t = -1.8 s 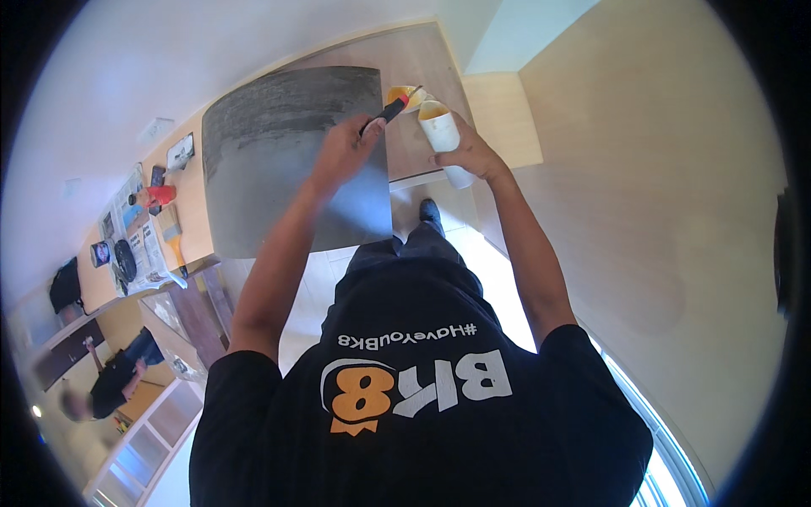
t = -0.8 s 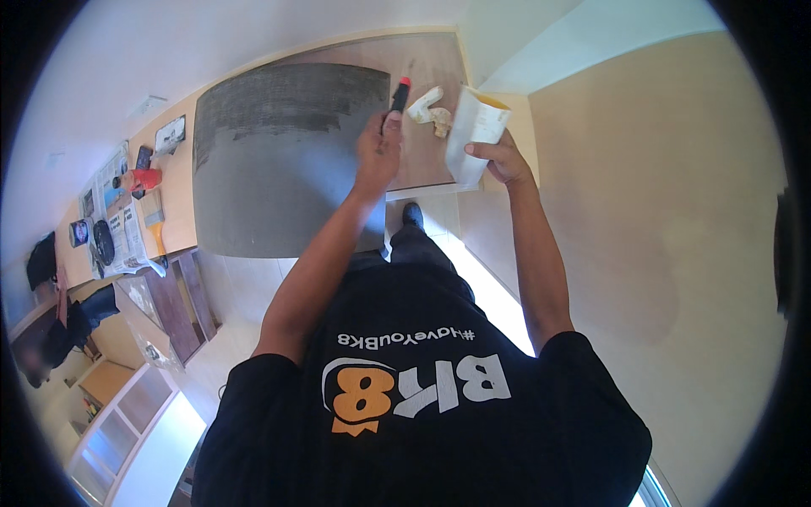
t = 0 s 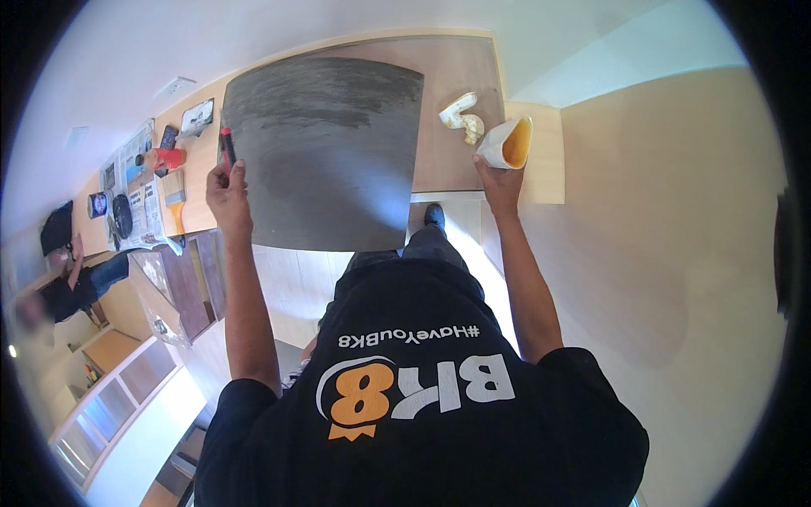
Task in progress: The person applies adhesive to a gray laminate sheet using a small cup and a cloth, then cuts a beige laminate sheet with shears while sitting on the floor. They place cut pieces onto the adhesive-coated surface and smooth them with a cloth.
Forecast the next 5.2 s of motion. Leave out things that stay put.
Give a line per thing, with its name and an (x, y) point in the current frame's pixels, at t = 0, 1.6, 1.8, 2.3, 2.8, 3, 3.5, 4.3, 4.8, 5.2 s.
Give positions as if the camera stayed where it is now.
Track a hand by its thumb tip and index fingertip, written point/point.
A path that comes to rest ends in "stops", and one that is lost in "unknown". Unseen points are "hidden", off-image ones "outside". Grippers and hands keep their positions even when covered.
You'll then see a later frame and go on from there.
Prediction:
red and black utility knife: (227, 152) (201, 180) stops
white cut jug top with handle: (461, 117) (459, 113) (443, 109) (300, 185) (260, 177) (257, 174) (233, 167) (293, 178) (312, 172) (328, 171)
left hand: (240, 161)/(235, 165) (195, 184)/(171, 179) (250, 179)/(241, 171) (316, 178)/(346, 161) (264, 174)/(294, 156) (253, 166)/(284, 152) (257, 158)/(243, 149) (305, 167)/(288, 157) (316, 161)/(307, 149) (328, 158)/(317, 142)
right hand: (474, 160)/(512, 136) (453, 139)/(477, 110) (442, 129)/(465, 98) (335, 181)/(350, 120) (290, 175)/(303, 113) (290, 170)/(312, 109) (364, 190)/(369, 153) (377, 212)/(371, 181) (399, 208)/(396, 174) (398, 206)/(395, 173)

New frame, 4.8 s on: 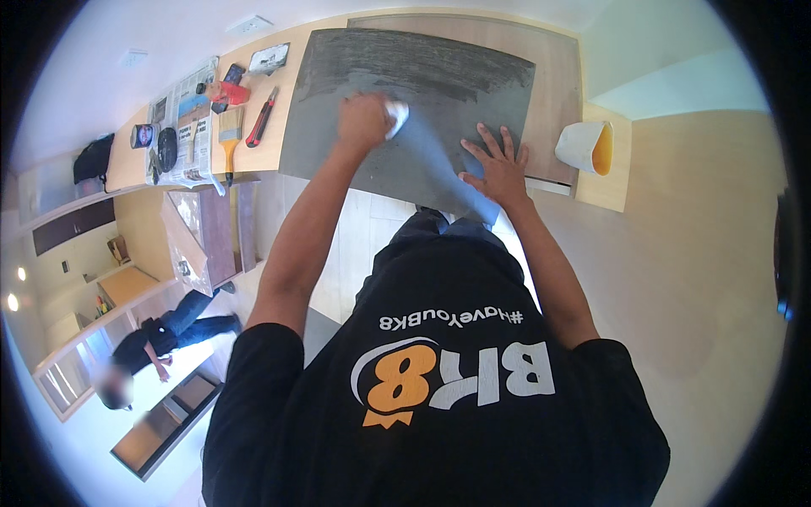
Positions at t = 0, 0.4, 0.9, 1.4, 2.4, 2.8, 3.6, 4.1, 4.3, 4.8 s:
white cut jug top with handle: (395, 118) (407, 117) (420, 114) (396, 99) (324, 114) (328, 105) (359, 131) (382, 121) (397, 106) (393, 101)
left hand: (388, 116)/(380, 104) (401, 115)/(392, 98) (416, 120)/(404, 107) (391, 104)/(380, 95) (296, 120)/(310, 90) (300, 117)/(309, 79) (344, 157)/(328, 127) (379, 130)/(352, 86) (395, 112)/(363, 54) (380, 93)/(345, 43)
right hand: (463, 179)/(465, 145) (462, 177)/(464, 144) (463, 178)/(463, 143) (466, 166)/(463, 128) (468, 162)/(461, 121) (467, 162)/(460, 122) (448, 169)/(438, 137) (438, 138)/(418, 91) (419, 125)/(392, 78) (404, 79)/(393, 45)

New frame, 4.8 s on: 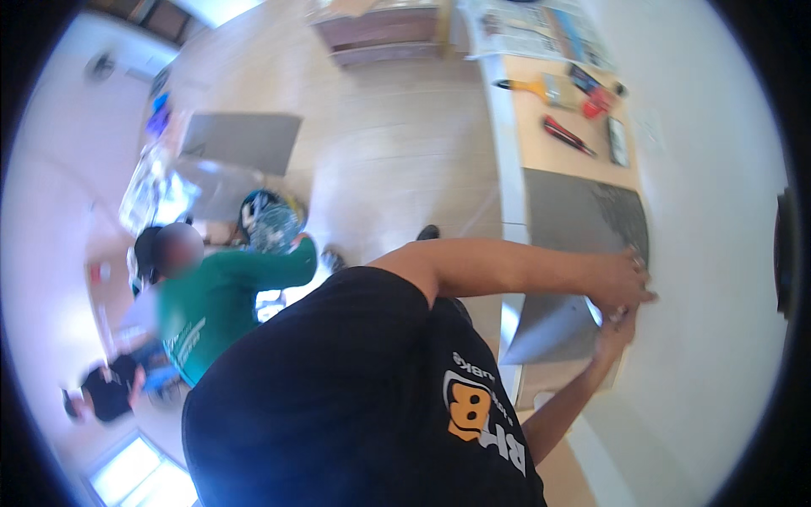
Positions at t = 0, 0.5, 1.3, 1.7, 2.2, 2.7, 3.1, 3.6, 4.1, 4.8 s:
white cut jug top with handle: (601, 311) (604, 327) (620, 320) (626, 277) (621, 290) hidden hidden hidden hidden hidden
left hand: (612, 312)/(649, 289) (423, 245)/(424, 233) (522, 330)/(515, 326) (427, 288)/(425, 288) (373, 249)/(376, 251) (399, 175)/(416, 171) (347, 184)/(356, 174) (380, 267)/(386, 270) (355, 217)/(355, 216) (361, 223)/(362, 224)
right hand: (607, 303)/(629, 292) (605, 322)/(614, 332) (623, 309)/(639, 314) (623, 267)/(639, 264) (650, 285)/(663, 281) (379, 171)/(376, 167) (327, 187)/(324, 178) (418, 86)/(421, 89) (346, 107)/(348, 105) (215, 181)/(221, 180)

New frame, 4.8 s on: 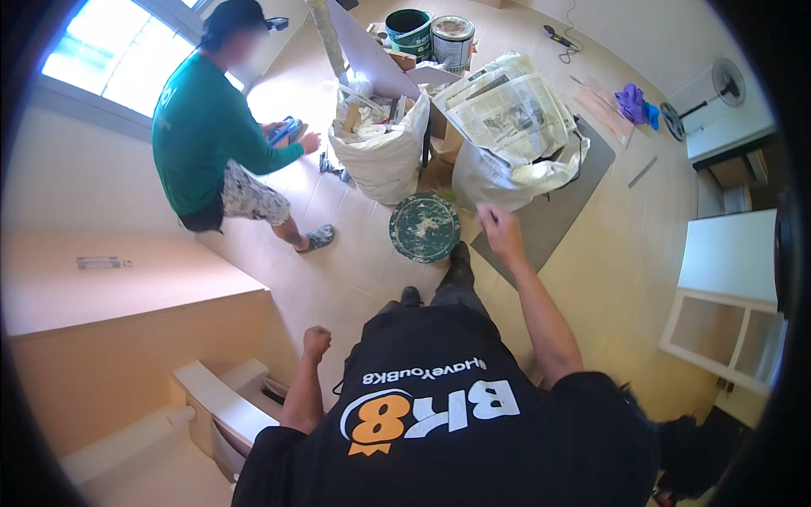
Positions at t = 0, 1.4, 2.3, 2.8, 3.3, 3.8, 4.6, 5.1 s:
small round white lid: (371, 132) (371, 132) (371, 132) (365, 132) (370, 119) (375, 111) stops
white sack of scraps: (380, 146) (380, 146) (375, 126) stops
left hand: (330, 336)/(331, 334) (364, 315)/(364, 317) (338, 309)/(338, 310) (309, 301)/(310, 303) (314, 300)/(316, 303) (317, 298)/(319, 301) (314, 303)/(316, 307) (302, 300)/(304, 302)
right hand: (483, 209)/(480, 213) (441, 69)/(444, 71) (401, 149)/(402, 142) (379, 150)/(378, 144) (385, 121)/(385, 120) (395, 175)/(387, 164) (401, 140)/(406, 135) (414, 132)/(415, 133)

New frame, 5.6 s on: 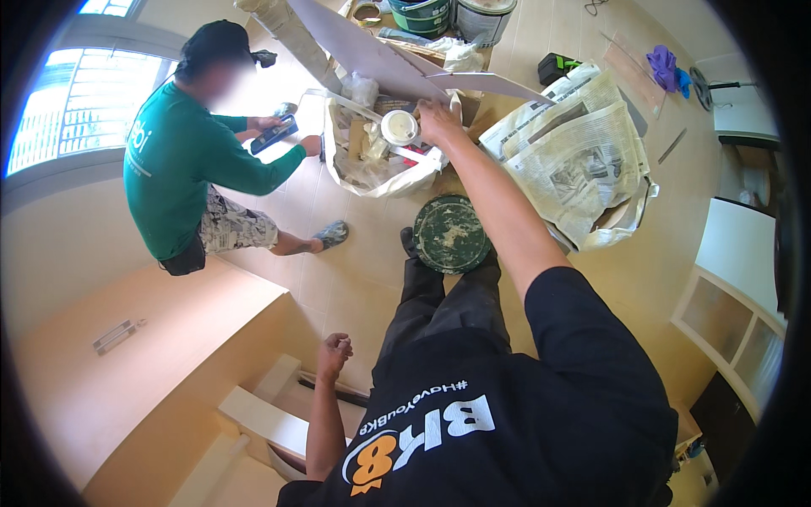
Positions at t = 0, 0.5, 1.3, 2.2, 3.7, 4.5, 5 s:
left hand: (348, 340)/(348, 337) (350, 347)/(351, 346) (348, 362)/(349, 360) (376, 177)/(368, 155) (348, 153)/(340, 149) (377, 167)/(381, 165) (368, 168)/(361, 167)
right hand: (430, 125)/(424, 110) (442, 163)/(435, 160) (356, 150)/(345, 137) (414, 106)/(406, 105) (396, 137)/(395, 127) (402, 147)/(396, 132) (398, 146)/(396, 137)

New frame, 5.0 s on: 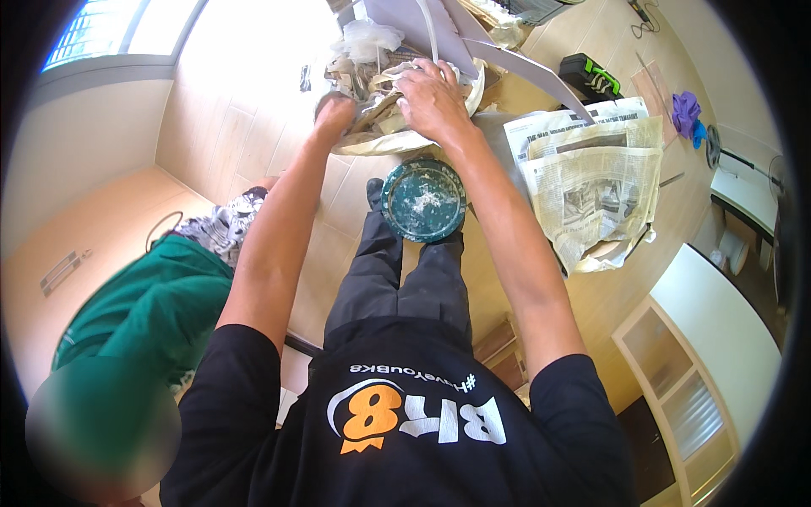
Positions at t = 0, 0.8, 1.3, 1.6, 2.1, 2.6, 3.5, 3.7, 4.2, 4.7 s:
white sack of scraps: (395, 101) (397, 100) (397, 97) (399, 95) (400, 105) (405, 106) (409, 95) (407, 86) (408, 128) (408, 128)
left hand: (356, 112)/(348, 109) (393, 71)/(387, 63) (415, 87)/(409, 68) (424, 100)/(430, 90) (444, 119)/(443, 118) (429, 121)/(430, 115) (353, 91)/(351, 77) (342, 99)/(341, 78) (412, 279)/(429, 281) (387, 310)/(383, 309)
right hand: (402, 101)/(402, 90) (411, 100)/(406, 83) (415, 101)/(410, 85) (425, 108)/(419, 94) (412, 72)/(412, 63) (432, 96)/(448, 96) (400, 190)/(404, 167) (407, 218)/(415, 195) (400, 314)/(413, 285) (395, 333)/(408, 318)

